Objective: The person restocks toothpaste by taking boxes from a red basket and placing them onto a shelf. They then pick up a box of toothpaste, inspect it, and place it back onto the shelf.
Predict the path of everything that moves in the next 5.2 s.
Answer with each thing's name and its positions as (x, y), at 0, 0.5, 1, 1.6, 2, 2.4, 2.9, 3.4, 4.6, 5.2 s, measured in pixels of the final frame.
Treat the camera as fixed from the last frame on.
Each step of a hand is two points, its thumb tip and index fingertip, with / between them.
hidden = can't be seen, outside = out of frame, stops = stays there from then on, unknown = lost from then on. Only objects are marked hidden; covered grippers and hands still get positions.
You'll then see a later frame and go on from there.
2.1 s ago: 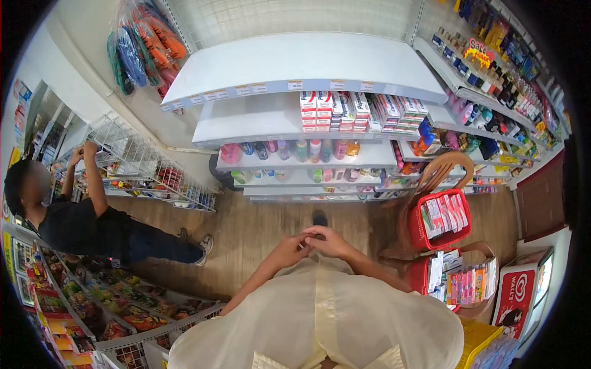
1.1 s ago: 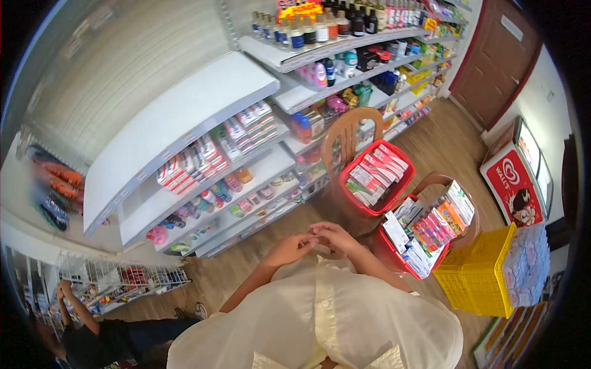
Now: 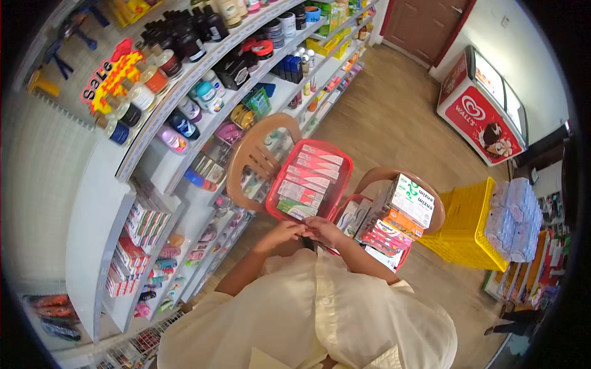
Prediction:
red and white Pepsodent toothpaste box: (301, 193) (301, 193) (309, 185) (304, 192) (297, 214) (292, 218) (264, 224) (225, 253) (182, 340) (174, 340)
left hand: (303, 224)/(305, 227) (288, 191)/(286, 174) (292, 176)/(294, 163) (288, 183)/(290, 172) (284, 200)/(282, 196) (278, 198)/(276, 201) (241, 213)/(257, 202) (210, 260)/(222, 248) (189, 352)/(180, 336) (185, 354)/(174, 337)
right hand: (308, 220)/(303, 218) (319, 201)/(320, 200) (326, 189)/(332, 177) (323, 195)/(325, 185) (315, 216)/(317, 211) (308, 229)/(301, 212) (284, 259)/(273, 226) (245, 285)/(224, 250) (200, 363)/(180, 341) (192, 360)/(173, 337)

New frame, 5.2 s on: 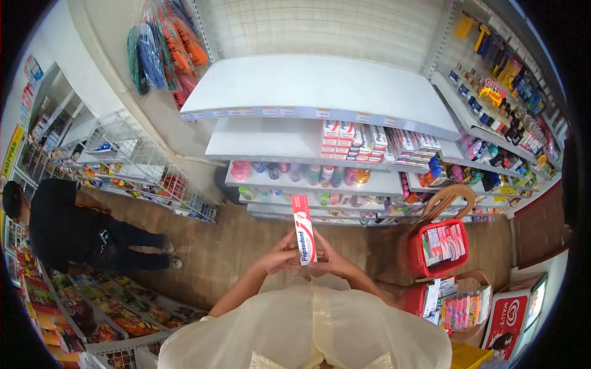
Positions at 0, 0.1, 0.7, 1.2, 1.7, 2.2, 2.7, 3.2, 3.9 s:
red and white Pepsodent toothpaste box: (304, 230) (300, 221) (302, 161) (309, 141) (313, 146) (313, 147) (313, 145) (317, 133) (317, 133)
left hand: (300, 251)/(297, 226) (297, 243)/(293, 219) (296, 183)/(296, 170) (303, 149)/(304, 148) (307, 142)/(306, 147) (307, 146)/(303, 154) (306, 150)/(306, 143) (307, 157)/(305, 145) (311, 249)/(309, 230)
right hand: (309, 266)/(314, 227) (307, 256)/(311, 219) (303, 191)/(312, 166) (310, 163)/(318, 144) (326, 170)/(325, 158) (339, 167)/(339, 158) (338, 166)/(341, 156) (328, 180)/(331, 168) (309, 256)/(312, 231)

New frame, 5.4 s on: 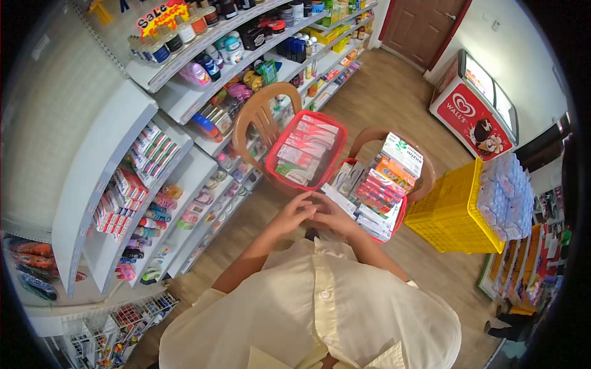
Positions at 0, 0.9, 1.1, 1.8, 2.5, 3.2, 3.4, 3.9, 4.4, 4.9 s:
red and white Pepsodent toothpaste box: (304, 149) (304, 149) (304, 149) (312, 144) (311, 149) (302, 150) (299, 168) (296, 201) (262, 229) (199, 288)
left hand: (312, 206)/(310, 190) (335, 172)/(330, 172) (327, 154)/(324, 158) (307, 124)/(304, 125) (303, 135)/(300, 135) (306, 123)/(297, 117) (306, 137)/(296, 132) (281, 168)/(286, 165) (244, 217)/(228, 197) (203, 313)/(183, 288)
right hand: (311, 212)/(309, 192) (331, 176)/(329, 170) (326, 157)/(325, 155) (326, 147)/(336, 146) (325, 149)/(334, 144) (308, 169)/(313, 168) (307, 188)/(309, 189) (306, 216)/(302, 213) (269, 246)/(262, 211) (216, 315)/(193, 278)

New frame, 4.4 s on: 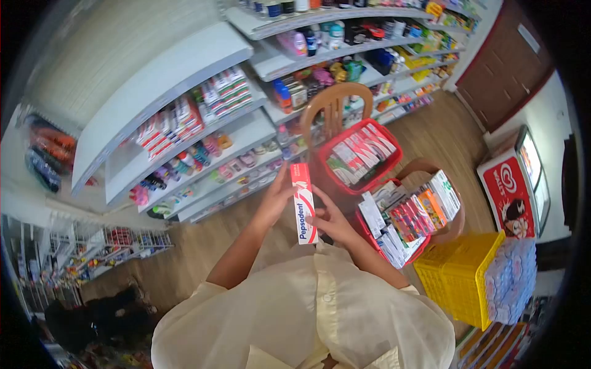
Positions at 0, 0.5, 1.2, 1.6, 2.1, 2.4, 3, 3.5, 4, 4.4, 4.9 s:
red and white Pepsodent toothpaste box: (304, 204) (213, 237) (172, 257) (165, 250) (147, 214) (142, 190) (145, 164) (147, 156) (150, 154) stops
left hand: (295, 185)/(286, 161) (211, 259)/(201, 228) (177, 289)/(162, 251) (169, 278)/(156, 245) (150, 241)/(141, 212) (142, 215)/(136, 189) (142, 185)/(139, 162) (145, 173)/(143, 155) (146, 164)/(144, 152) (144, 159)/(145, 151) (145, 156)/(146, 149)
right hand: (308, 220)/(313, 186) (223, 266)/(218, 221) (186, 284)/(177, 246) (177, 275)/(170, 241) (156, 239)/(152, 206) (148, 212)/(147, 182) (147, 180)/(148, 156) (153, 177)/(152, 154) (162, 173)/(161, 153) stops

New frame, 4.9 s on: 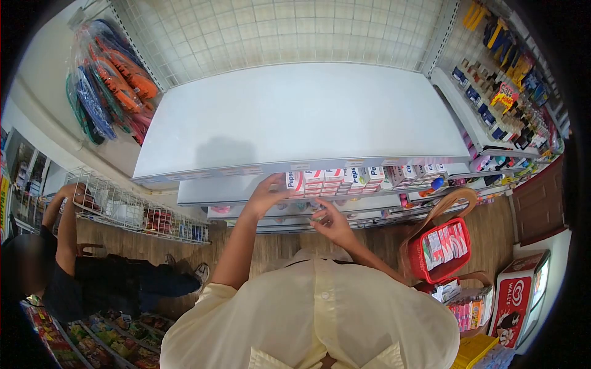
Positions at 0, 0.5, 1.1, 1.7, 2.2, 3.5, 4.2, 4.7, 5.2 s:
red and white Pepsodent toothpaste box: (295, 180) (294, 177) (294, 175) (296, 168) stops
left hand: (293, 190)/(285, 174) (294, 190)/(285, 172) (295, 190)/(289, 171) (297, 283)/(300, 275) (304, 331)/(309, 328) (449, 300)/(446, 301) (457, 277)/(453, 276) (456, 244)/(450, 243) (450, 234)/(446, 235)
right hand: (313, 223)/(317, 197) (314, 229)/(319, 204) (311, 252)/(315, 227) (305, 305)/(309, 283) (307, 340)/(306, 328) (451, 307)/(457, 297) (454, 276)/(452, 270) (455, 259)/(452, 259) (462, 252)/(459, 255)

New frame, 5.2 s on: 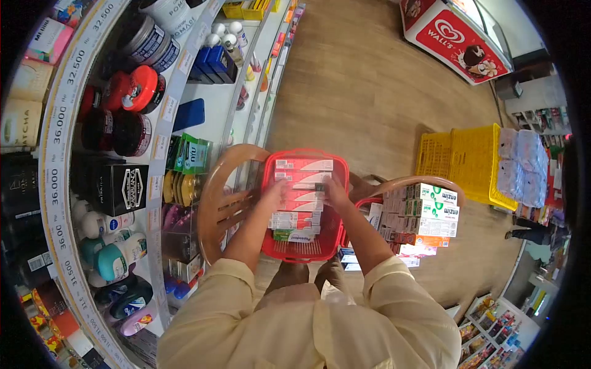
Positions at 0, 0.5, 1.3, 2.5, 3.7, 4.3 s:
red and white Pepsodent toothpaste box: (303, 186) (309, 192) (343, 307) outside outside outside
left hand: (287, 179)/(287, 180) (289, 190)/(283, 184) (326, 304)/(316, 282) outside outside outside
right hand: (326, 175)/(329, 171) (327, 197)/(331, 186) (362, 333)/(349, 323) outside outside outside

